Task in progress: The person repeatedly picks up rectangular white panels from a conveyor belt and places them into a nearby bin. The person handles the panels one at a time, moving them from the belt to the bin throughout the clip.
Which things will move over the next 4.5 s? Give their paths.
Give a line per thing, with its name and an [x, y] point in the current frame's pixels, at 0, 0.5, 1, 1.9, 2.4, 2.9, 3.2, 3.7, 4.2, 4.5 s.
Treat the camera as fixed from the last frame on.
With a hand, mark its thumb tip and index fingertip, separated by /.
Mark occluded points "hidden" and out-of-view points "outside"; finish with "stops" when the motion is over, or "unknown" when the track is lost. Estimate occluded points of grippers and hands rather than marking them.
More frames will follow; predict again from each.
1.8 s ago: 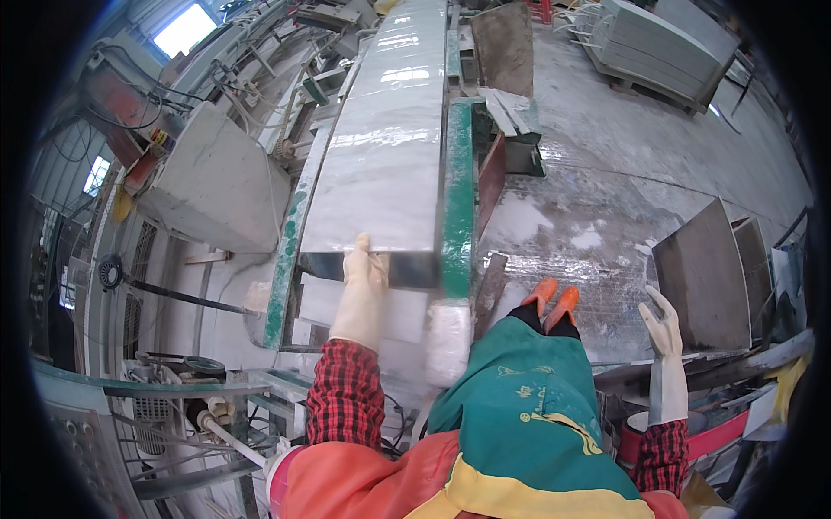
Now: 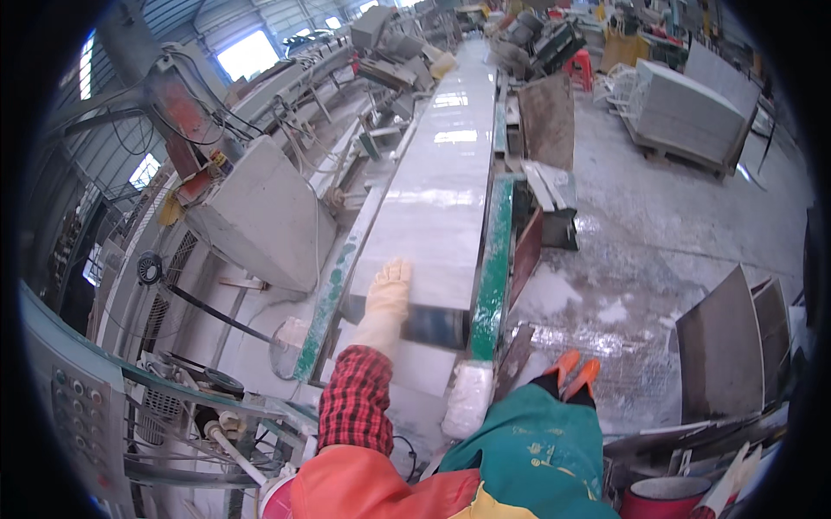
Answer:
white rectangular stone panel: [413, 285] [410, 284] [405, 282] [393, 279] [400, 277] [401, 276] [401, 277] [405, 274] stops
left hand: [395, 293]/[401, 263] [399, 280]/[403, 260] [402, 265]/[400, 259] [390, 286]/[386, 249] [395, 285]/[392, 255] [388, 287]/[392, 250] [393, 287]/[393, 249] [398, 283]/[397, 249] [399, 290]/[402, 244] [401, 289]/[404, 243]

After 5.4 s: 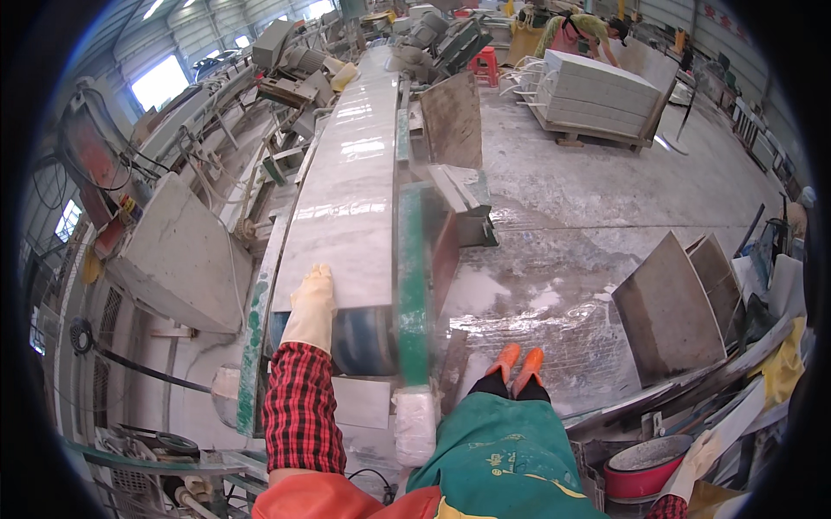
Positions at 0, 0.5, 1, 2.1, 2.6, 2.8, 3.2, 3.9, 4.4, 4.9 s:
white rectangular stone panel: [332, 292] [334, 289] [331, 288] [335, 273] stops
white rectangular stone panel: [736, 420] [736, 420] [729, 422] [497, 270] [323, 327] [330, 322] [330, 314] stops
left hand: [326, 312]/[322, 265] [328, 302]/[324, 263] [324, 296]/[321, 262] [470, 308]/[479, 294] [313, 341]/[308, 330] [323, 335]/[316, 326] [318, 326]/[317, 321] [322, 318]/[322, 316] [313, 311]/[319, 310] [323, 308]/[334, 323]
right hand: [708, 434]/[718, 432] [704, 433]/[716, 432] [698, 434]/[715, 438] [541, 343]/[533, 297] [472, 332]/[462, 294] [572, 338]/[575, 306] [588, 358]/[595, 333] [578, 362]/[585, 337] [572, 369]/[579, 345] [593, 375]/[600, 354]

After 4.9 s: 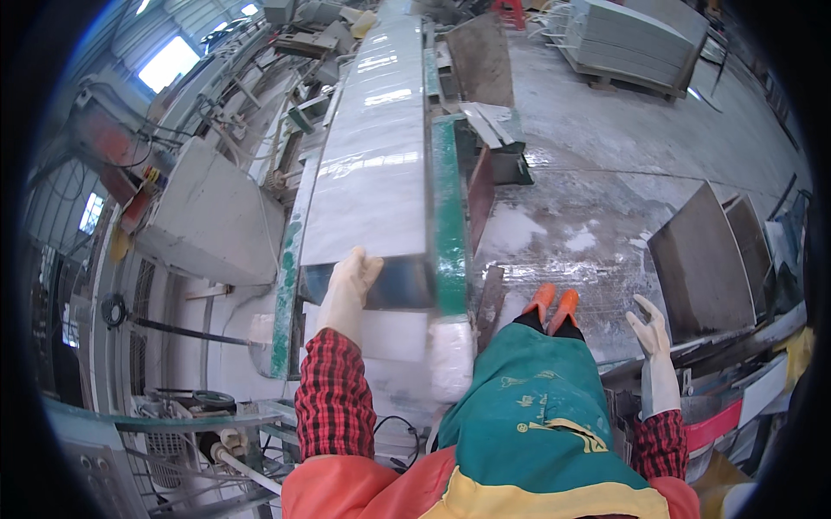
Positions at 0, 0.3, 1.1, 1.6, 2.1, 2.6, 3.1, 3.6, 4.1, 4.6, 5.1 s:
white rectangular stone panel: [364, 243] [363, 240] [378, 221] stops
left hand: [357, 244]/[368, 259] [361, 249]/[362, 269] [470, 239]/[468, 212] [469, 240]/[469, 215] [461, 240]/[461, 216] stops
right hand: [629, 317]/[636, 296] [657, 319]/[664, 298] [740, 397]/[750, 398] [738, 396]/[748, 403] [735, 394]/[745, 402] [728, 397]/[743, 401] [724, 398]/[740, 400] [721, 401]/[737, 403] [718, 403]/[735, 404] unknown

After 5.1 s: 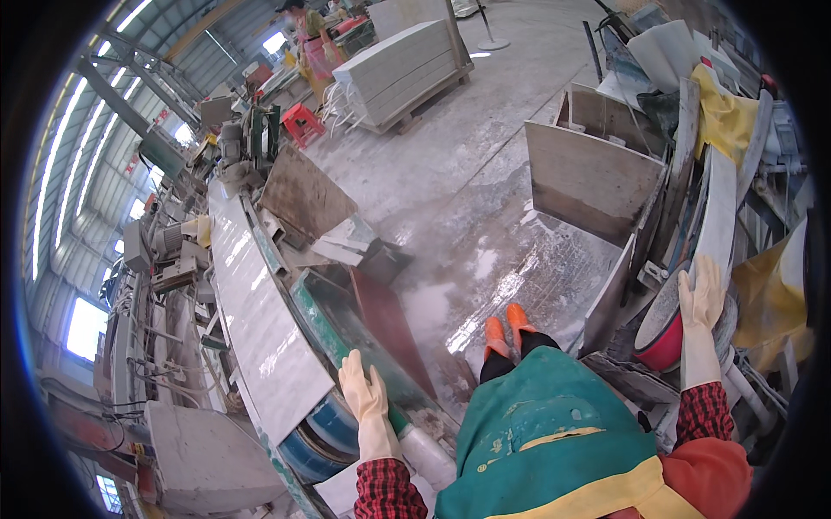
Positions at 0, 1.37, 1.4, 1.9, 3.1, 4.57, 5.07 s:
white rectangular stone panel: [717, 221] [719, 220] [719, 217] [489, 246] [309, 422] [291, 421] [291, 421]
left hand: [371, 370]/[356, 353] [374, 369]/[361, 353] [374, 370]/[360, 354] [402, 324]/[410, 308] [318, 433]/[311, 431] [347, 376]/[329, 365] [380, 364]/[364, 350]
right hand: [687, 277]/[702, 255] [702, 282]/[715, 254] [704, 278]/[715, 249] [546, 298]/[525, 242] [569, 285]/[563, 266] unknown

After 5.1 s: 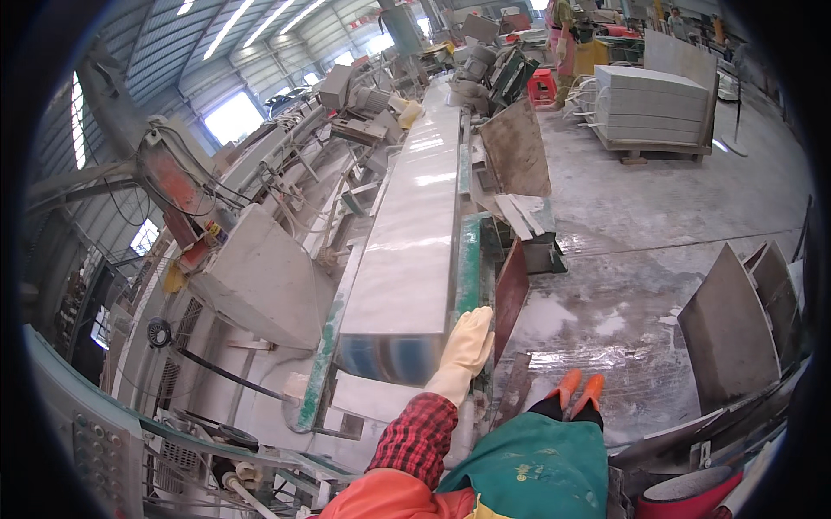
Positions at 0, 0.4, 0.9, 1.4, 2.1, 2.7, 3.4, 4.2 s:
white rectangular stone panel: hidden hidden hidden hidden [736, 320] [397, 346] [393, 339] [393, 339]
left hand: [491, 333]/[491, 312] [491, 335]/[491, 314] [492, 335]/[490, 317] [494, 336]/[491, 318] [503, 325]/[498, 307] [381, 358]/[378, 352] [378, 349]/[374, 345] [377, 350]/[378, 350]

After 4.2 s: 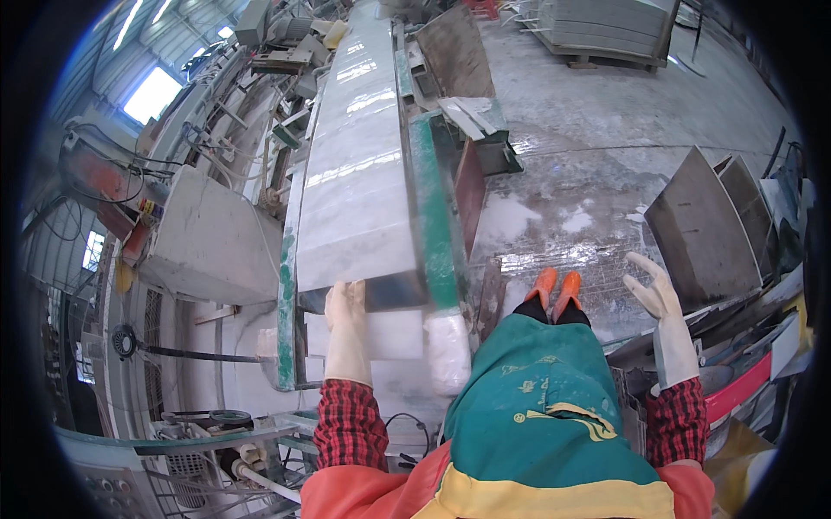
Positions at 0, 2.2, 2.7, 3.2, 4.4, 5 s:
white rectangular stone panel: [356, 262] [351, 249] [346, 244] [349, 245] [353, 234] [354, 234]
left hand: [341, 279]/[342, 278] [364, 243]/[359, 221] [370, 243]/[345, 217] [357, 266]/[348, 212] [361, 262]/[356, 207] [367, 260]/[360, 204]

